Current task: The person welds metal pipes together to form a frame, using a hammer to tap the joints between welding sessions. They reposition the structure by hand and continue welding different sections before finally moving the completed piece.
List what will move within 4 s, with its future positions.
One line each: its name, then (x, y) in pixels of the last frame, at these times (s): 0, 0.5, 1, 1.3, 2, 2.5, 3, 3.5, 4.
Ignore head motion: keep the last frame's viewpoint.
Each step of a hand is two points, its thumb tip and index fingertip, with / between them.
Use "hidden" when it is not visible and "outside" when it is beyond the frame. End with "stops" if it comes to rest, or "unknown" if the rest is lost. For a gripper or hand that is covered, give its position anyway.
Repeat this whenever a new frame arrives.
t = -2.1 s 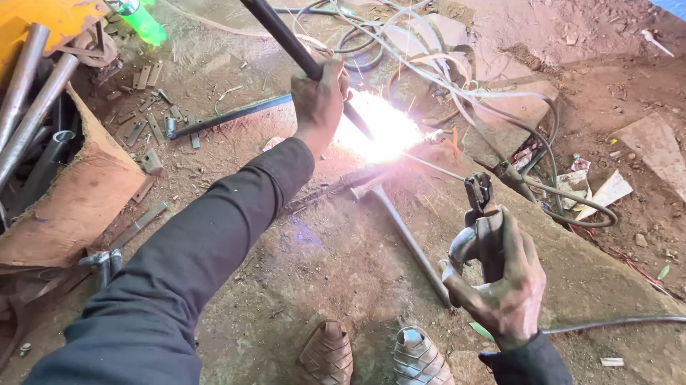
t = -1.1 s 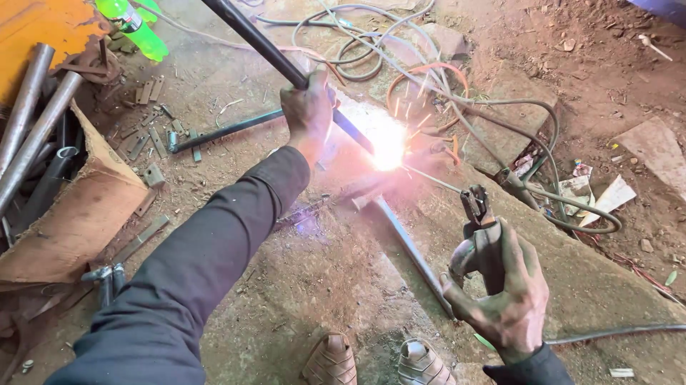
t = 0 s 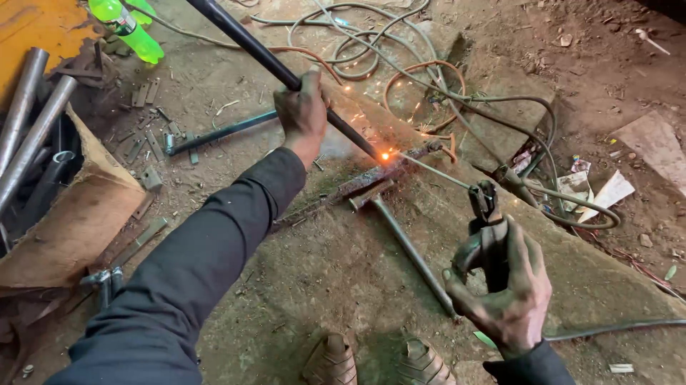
black metal pipe with end sleeves: (292, 81) (287, 78) (273, 83) (274, 81) (272, 81) (265, 86) stops
left hand: (314, 69)/(320, 97) (310, 68)/(319, 96) (288, 68)/(300, 92) (291, 65)/(303, 89) (290, 66)/(300, 92) (281, 74)/(293, 100) stops
right hand: (452, 276)/(516, 221) (449, 278)/(508, 222) (446, 276)/(503, 218) (444, 277)/(505, 218) (445, 276)/(499, 215) (445, 275)/(504, 216) stops

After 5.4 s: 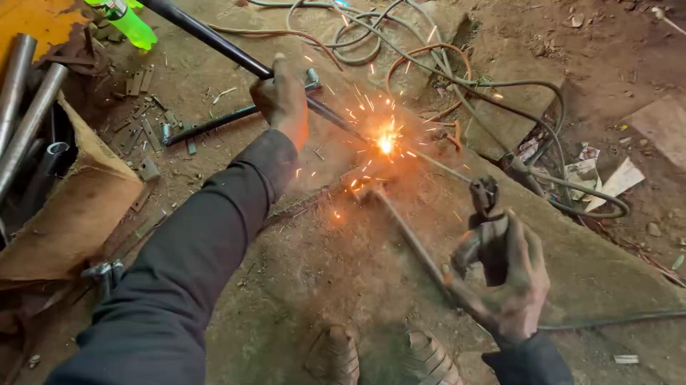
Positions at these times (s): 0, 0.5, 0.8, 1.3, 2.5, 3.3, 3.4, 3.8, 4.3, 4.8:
black metal pipe with end sleeves: (262, 72) (263, 73) (264, 73) hidden (254, 131) (278, 53) (274, 59) (264, 76) stops
welding electrode holder with rod: (491, 231) (488, 230) (486, 230) (485, 230) (549, 256) (572, 282) (558, 277) (496, 251) (468, 243) (465, 247)
left hand: (278, 55)/(294, 79) (278, 58)/(293, 81) (296, 80)/(283, 71) (293, 67)/(291, 81) (247, 107)/(263, 129) (316, 63)/(310, 68) (278, 28)/(290, 58) (266, 53)/(278, 72) (267, 47)/(277, 69) (270, 49)/(277, 70)
right hand: (447, 271)/(515, 212) (453, 272)/(513, 213) (448, 263)/(488, 210) (449, 270)/(492, 213) (500, 279)/(574, 239) (532, 290)/(563, 274) (510, 292)/(551, 264) (454, 281)/(513, 231) (435, 273)/(491, 222) (434, 277)/(487, 225)

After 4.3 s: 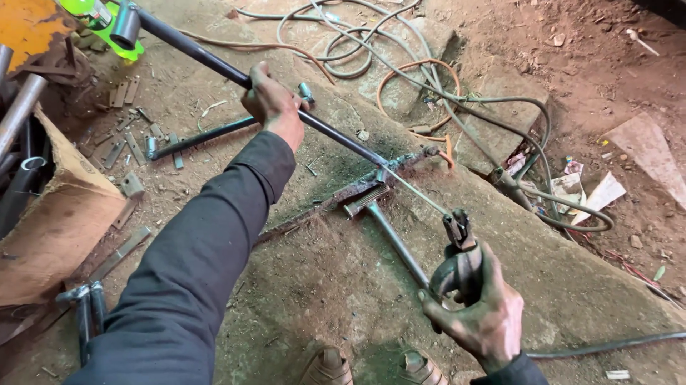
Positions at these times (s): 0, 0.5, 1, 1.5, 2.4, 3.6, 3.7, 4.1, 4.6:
black metal pipe with end sleeves: (257, 88) (257, 88) (266, 73) (262, 80) (264, 80) (259, 83) (269, 77) (286, 70) (258, 86)
welding electrode holder with rod: (464, 262) (461, 266) (469, 264) (472, 263) (476, 267) (470, 263) (467, 263) (464, 264) (478, 263)
left hand: (259, 63)/(269, 85) (263, 65)/(270, 87) (276, 53)/(282, 76) (270, 59)/(279, 77) (270, 57)/(286, 77) (268, 62)/(276, 78) (277, 55)/(285, 75) (291, 46)/(309, 65) (268, 63)/(276, 81)
right hand: (432, 293)/(487, 240) (431, 297)/(483, 244) (434, 298)/(490, 243) (437, 298)/(490, 242) (437, 301)/(488, 244) (436, 298)/(488, 241) (435, 297)/(488, 240) (428, 295)/(457, 253) (439, 299)/(493, 242)

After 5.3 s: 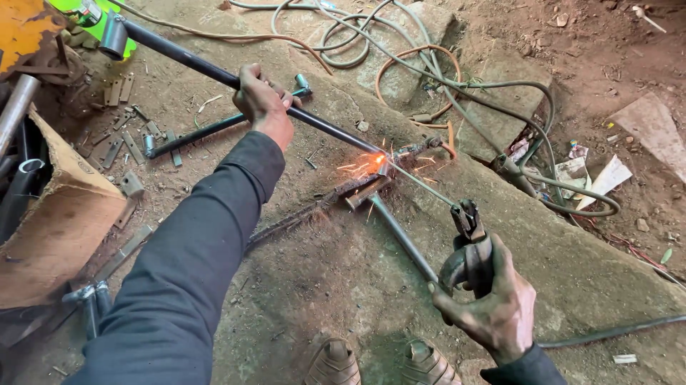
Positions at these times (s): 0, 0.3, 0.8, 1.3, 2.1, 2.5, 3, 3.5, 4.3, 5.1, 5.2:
left hand: (252, 64)/(261, 82) (254, 64)/(261, 80) (250, 59)/(256, 78) (250, 63)/(256, 80) (246, 61)/(257, 81) (247, 64)/(256, 79) (247, 63)/(255, 82) (246, 66)/(256, 84) (242, 69)/(257, 83) (240, 71)/(249, 88) (238, 73)/(247, 90)
right hand: (438, 286)/(491, 232) (443, 286)/(499, 231) (438, 288)/(495, 232) (435, 285)/(487, 228) (433, 281)/(478, 227) (434, 280)/(485, 227) (434, 279)/(481, 227) (433, 279)/(471, 247) (433, 281)/(473, 237) (435, 273)/(490, 224) (437, 273)/(495, 223)

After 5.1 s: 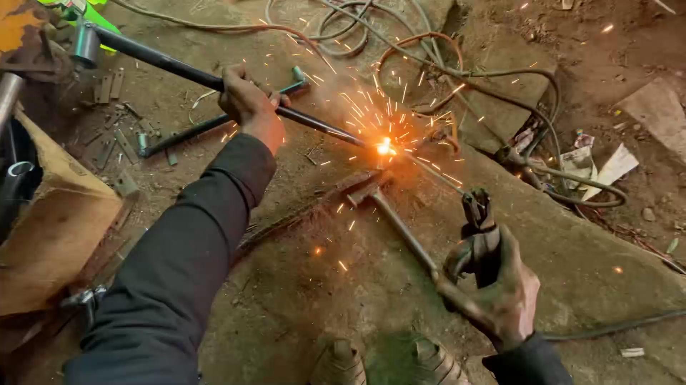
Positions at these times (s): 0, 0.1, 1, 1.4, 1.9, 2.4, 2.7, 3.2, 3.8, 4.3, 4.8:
black metal pipe with end sleeves: (233, 89) (233, 89) (230, 93) (232, 93) (233, 98) (225, 123) (260, 200) (283, 229) (275, 212) (279, 206) (293, 229)
welding electrode holder with rod: (483, 242) (483, 239) (483, 237) (482, 237) (483, 235) (501, 247) (521, 269) (540, 278) (572, 284) (594, 285) (562, 272)
left hand: (235, 65)/(244, 83) (232, 67)/(243, 84) (233, 69)/(243, 87) (229, 70)/(245, 82) (232, 73)/(241, 90) (223, 97)/(236, 113) (227, 191)/(261, 204) (281, 228)/(297, 247) (290, 204)/(282, 201) (293, 205)/(283, 200) (314, 222)/(304, 226)
right hand: (443, 273)/(499, 222) (444, 272)/(504, 220) (445, 270)/(500, 218) (440, 273)/(483, 226) (444, 273)/(493, 222) (460, 275)/(517, 228) (478, 295)/(528, 251) (493, 304)/(552, 261) (517, 305)/(565, 278) (541, 308)/(594, 272) (512, 299)/(562, 258)

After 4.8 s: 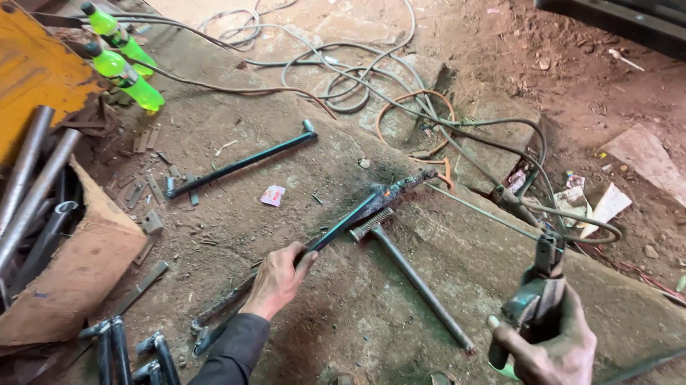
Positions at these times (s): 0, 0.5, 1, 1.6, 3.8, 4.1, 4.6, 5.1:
black metal pipe with end sleeves: (296, 259) (313, 278) (314, 287) (324, 291) stops
welding electrode holder with rod: (541, 294) (537, 297) (525, 299) (501, 301) (494, 293) (500, 293) (494, 294) (498, 298)
left hand: (315, 252)/(306, 257) (331, 274)/(326, 270) (333, 276)/(326, 286) (338, 282)/(335, 291) stops
right hand: (497, 321)/(541, 282) (497, 326)/(551, 280) (483, 332)/(536, 278) (466, 337)/(521, 277) (460, 331)/(502, 277) (467, 333)/(517, 271) (459, 331)/(493, 278) (462, 332)/(514, 272)

